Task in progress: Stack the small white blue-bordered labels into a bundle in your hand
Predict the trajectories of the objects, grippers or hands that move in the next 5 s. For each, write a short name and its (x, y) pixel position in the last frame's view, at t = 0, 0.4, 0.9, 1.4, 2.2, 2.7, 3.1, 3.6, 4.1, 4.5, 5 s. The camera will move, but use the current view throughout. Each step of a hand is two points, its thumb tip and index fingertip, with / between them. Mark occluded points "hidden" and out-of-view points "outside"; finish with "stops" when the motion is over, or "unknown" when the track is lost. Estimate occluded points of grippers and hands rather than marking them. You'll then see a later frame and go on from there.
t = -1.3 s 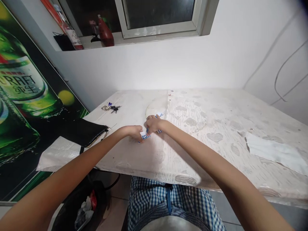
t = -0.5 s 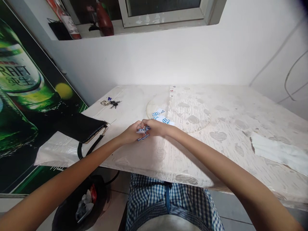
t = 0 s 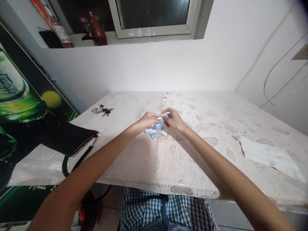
bunch of white blue-bordered labels: (156, 127) (172, 114) (156, 126) (152, 127) (154, 128) (154, 128) (170, 114) (172, 116) (174, 117) (173, 121) (172, 124)
left hand: (163, 119)/(163, 120) (174, 110)/(172, 110) (152, 120)/(151, 119) (156, 123)/(154, 123) (157, 129)/(156, 126) (159, 129)/(157, 128) (167, 107)/(166, 108) (169, 110)/(167, 108) (169, 113)/(166, 106) (166, 110)/(167, 99) (169, 104)/(170, 97)
right hand: (161, 115)/(161, 114) (178, 107)/(178, 107) (162, 121)/(162, 119) (150, 133)/(153, 122) (151, 131)/(154, 122) (152, 132)/(154, 126) (170, 110)/(171, 107) (172, 112)/(175, 106) (180, 111)/(181, 106) (183, 108)/(183, 99) (185, 101)/(179, 97)

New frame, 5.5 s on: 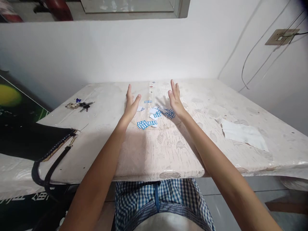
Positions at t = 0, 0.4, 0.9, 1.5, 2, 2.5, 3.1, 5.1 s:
left hand: (140, 96)/(132, 85) (142, 103)/(142, 104) (144, 101)/(143, 99) (158, 102)/(157, 99) (152, 102)/(150, 90) (148, 99)/(143, 89) (155, 96)/(153, 94) (147, 119)/(145, 117)
right hand: (168, 92)/(170, 81) (163, 98)/(165, 84) (161, 103)/(162, 87) (159, 99)/(159, 100) (168, 94)/(166, 87) (167, 97)/(168, 85) (167, 96)/(166, 84) (156, 113)/(154, 110)

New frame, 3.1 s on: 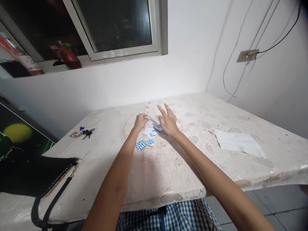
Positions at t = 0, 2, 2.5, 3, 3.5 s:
bunch of white blue-bordered labels: (151, 134) (150, 135) (158, 131) stops
left hand: (151, 116)/(150, 114) (145, 139)/(144, 137) (149, 123)/(150, 126) (152, 123)/(154, 124) (154, 122)/(155, 124)
right hand: (161, 116)/(158, 106) (153, 132)/(151, 130) (161, 114)/(160, 112) (158, 118)/(160, 110) (152, 118)/(152, 118)

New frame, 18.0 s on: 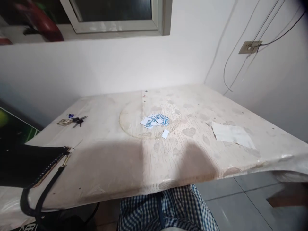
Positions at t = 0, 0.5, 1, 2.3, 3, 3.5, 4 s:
white blue-bordered label: hidden hidden hidden (147, 126) (147, 124) (151, 132) (157, 132)
white blue-bordered label: hidden hidden (162, 116) (159, 126) (162, 122) (161, 122) (160, 124)

